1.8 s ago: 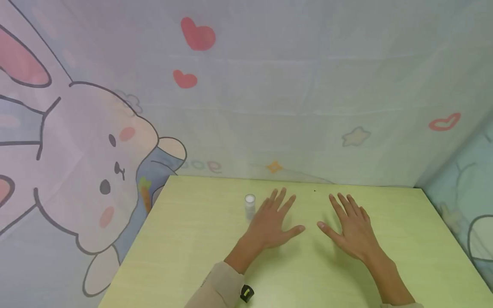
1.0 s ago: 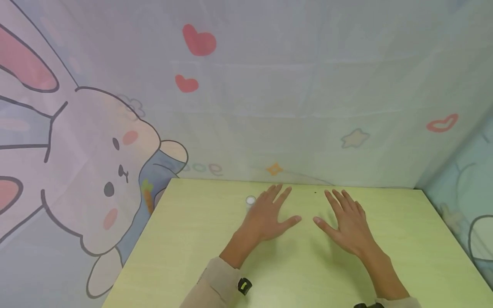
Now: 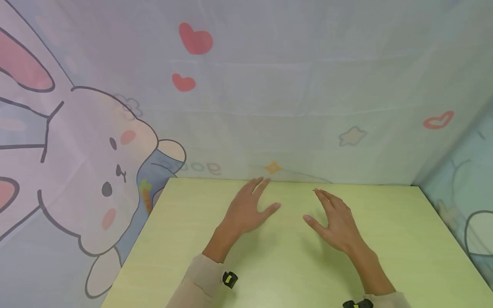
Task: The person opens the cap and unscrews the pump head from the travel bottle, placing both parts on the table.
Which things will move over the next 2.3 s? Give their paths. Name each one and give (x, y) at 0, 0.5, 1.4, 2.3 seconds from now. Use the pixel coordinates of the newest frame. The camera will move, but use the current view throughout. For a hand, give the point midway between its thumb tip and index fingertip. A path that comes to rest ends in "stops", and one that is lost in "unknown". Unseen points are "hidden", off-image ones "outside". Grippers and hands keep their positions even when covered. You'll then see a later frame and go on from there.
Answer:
left hand: (270, 189) (260, 186) (246, 188) (241, 196)
right hand: (306, 200) (300, 201) (292, 198) (274, 195)

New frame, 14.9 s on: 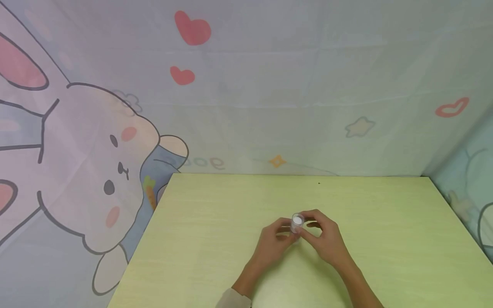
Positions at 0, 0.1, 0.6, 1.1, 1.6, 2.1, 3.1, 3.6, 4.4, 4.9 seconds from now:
clear plastic cap: (298, 220) (298, 219) (299, 217) (302, 215) (304, 214) (307, 212) (312, 210) stops
right hand: (292, 218) (292, 218) (294, 216) (296, 215) (297, 214) (301, 212) (305, 210) stops

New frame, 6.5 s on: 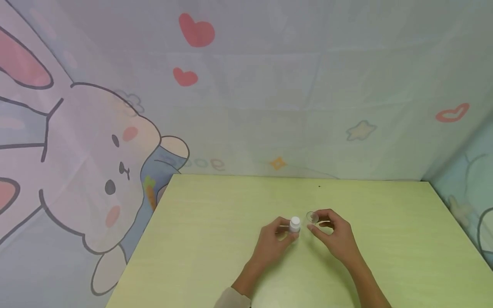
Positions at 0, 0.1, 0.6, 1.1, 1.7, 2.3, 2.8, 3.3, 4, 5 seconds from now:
clear plastic cap: (312, 218) (312, 218) (310, 220) (310, 221) (310, 223) (309, 226) (307, 229) (306, 230) stops
right hand: (305, 216) (305, 217) (304, 218) (303, 219) (303, 221) (302, 224) (301, 226) (301, 228) stops

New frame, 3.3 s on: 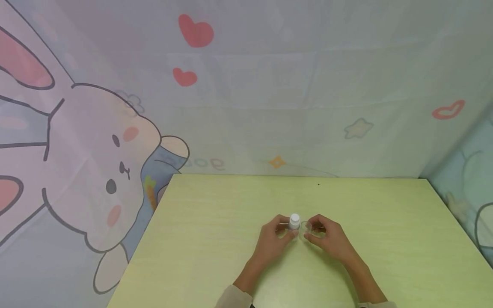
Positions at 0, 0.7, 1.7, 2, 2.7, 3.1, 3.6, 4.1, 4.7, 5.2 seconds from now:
right hand: (300, 226) (301, 229) (301, 229) (302, 225) (300, 217) (297, 217) (293, 218) (291, 218) stops

